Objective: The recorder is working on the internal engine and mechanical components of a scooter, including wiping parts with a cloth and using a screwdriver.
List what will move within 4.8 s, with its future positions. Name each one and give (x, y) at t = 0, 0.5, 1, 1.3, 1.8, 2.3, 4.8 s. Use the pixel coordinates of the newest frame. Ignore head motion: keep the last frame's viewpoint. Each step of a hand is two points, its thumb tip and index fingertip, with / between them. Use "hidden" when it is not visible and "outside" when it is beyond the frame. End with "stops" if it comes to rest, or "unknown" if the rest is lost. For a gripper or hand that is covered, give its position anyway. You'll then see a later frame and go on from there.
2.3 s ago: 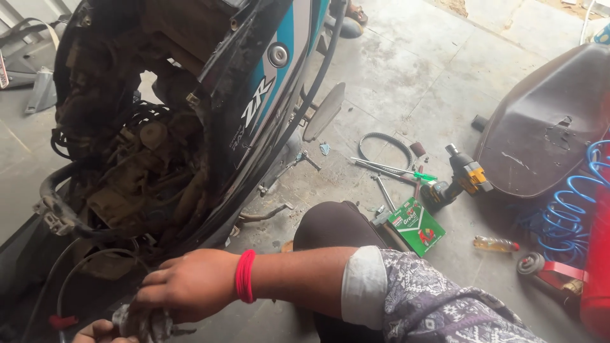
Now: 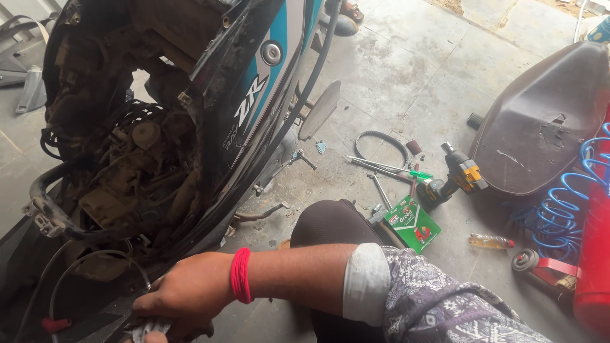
grey-white patterned cloth rag: (152, 331) (160, 298) (134, 329) (140, 315) (129, 327) (163, 297) hidden
green cardboard box: (412, 225) (412, 225) (412, 225) (412, 225) (412, 225) hidden (408, 196)
right hand: (171, 342)/(139, 317) (186, 313)/(155, 289) (168, 326)/(128, 307) (178, 314)/(130, 294) (167, 323)/(115, 304) (169, 307)/(151, 288) (409, 242)/(410, 242)

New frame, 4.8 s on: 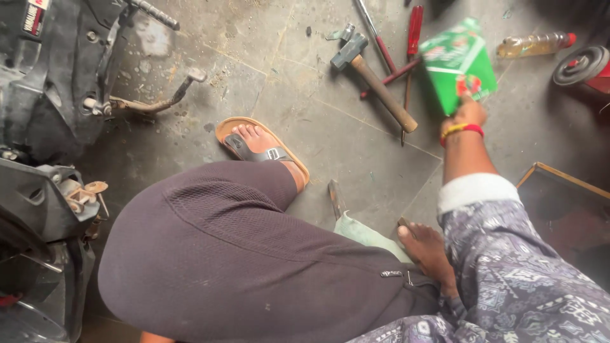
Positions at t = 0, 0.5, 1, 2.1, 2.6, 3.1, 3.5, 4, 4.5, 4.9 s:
green cardboard box: (457, 67) (422, 130) stops
red-handled T socket wrench: (379, 43) (365, 70) (379, 78) hidden (118, 116) (101, 135) (67, 149) (76, 142) (65, 161) (50, 153)
right hand: (462, 86)/(464, 83) (389, 88)/(396, 75) (419, 103)/(414, 94) (195, 60)/(206, 59) (160, 98)/(161, 81) (174, 111)/(173, 91) (147, 137)/(142, 114) (155, 136)/(153, 113) (144, 154)/(137, 130) (138, 144)/(133, 122)

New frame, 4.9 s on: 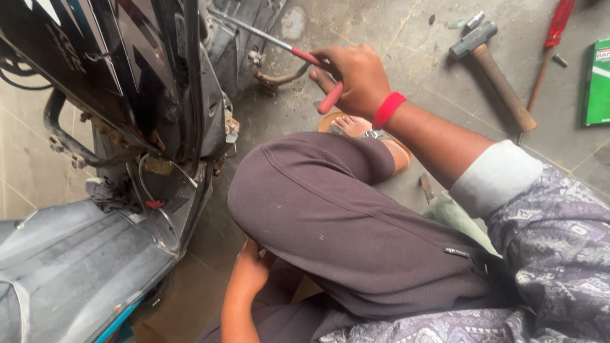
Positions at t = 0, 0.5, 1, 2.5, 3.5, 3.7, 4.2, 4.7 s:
red-handled T socket wrench: (293, 50) (304, 47) (321, 22) (303, 67) (304, 70) (304, 65) stops
left hand: (273, 250)/(264, 227) (271, 244)/(266, 229) (272, 243)/(258, 227) (286, 42)/(295, 51) (272, 47)/(278, 50) (271, 48)/(276, 50) (268, 34)/(274, 39) (267, 33)/(273, 36)
right hand: (312, 77)/(314, 58) (331, 76)/(326, 54) (338, 52)/(339, 30) (325, 90)/(326, 72) (329, 92)/(325, 74) (327, 92)/(326, 79) (329, 101)/(327, 71) (326, 91)/(325, 71)

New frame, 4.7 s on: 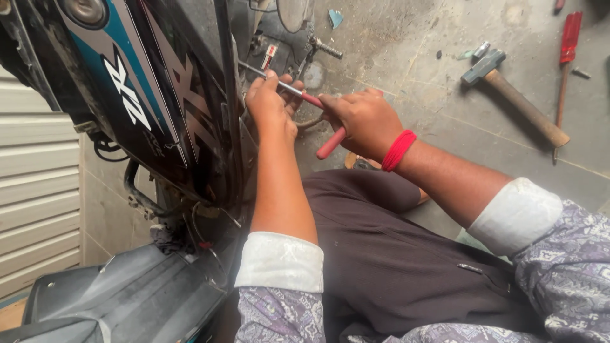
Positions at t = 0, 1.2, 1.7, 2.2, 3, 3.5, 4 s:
red-handled T socket wrench: (301, 94) hidden (416, 121) (317, 95) (321, 93) (323, 95) (315, 111)
left hand: (269, 72)/(275, 73) (312, 80)/(306, 79) (318, 91)/(297, 84) (310, 81)/(286, 74) (297, 77)/(288, 70) (303, 82)/(292, 80) (281, 98)/(282, 92)

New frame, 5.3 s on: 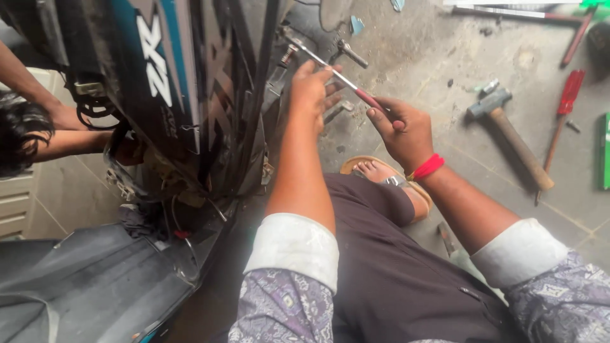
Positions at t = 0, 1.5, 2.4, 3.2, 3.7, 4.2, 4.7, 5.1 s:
red-handled T socket wrench: (356, 90) (355, 79) (329, 107) (423, 127) hidden hidden hidden hidden
left hand: (329, 69)/(329, 61) (329, 68)/(313, 54) (304, 82)/(304, 81) (262, 258)/(233, 232) (279, 302)/(271, 286) (283, 310)/(276, 287) (288, 301)/(281, 276) (290, 298)/(282, 273)
right hand: (368, 112)/(371, 98) (369, 97)/(371, 88) (347, 128)/(347, 110) (422, 146)/(418, 128) unknown

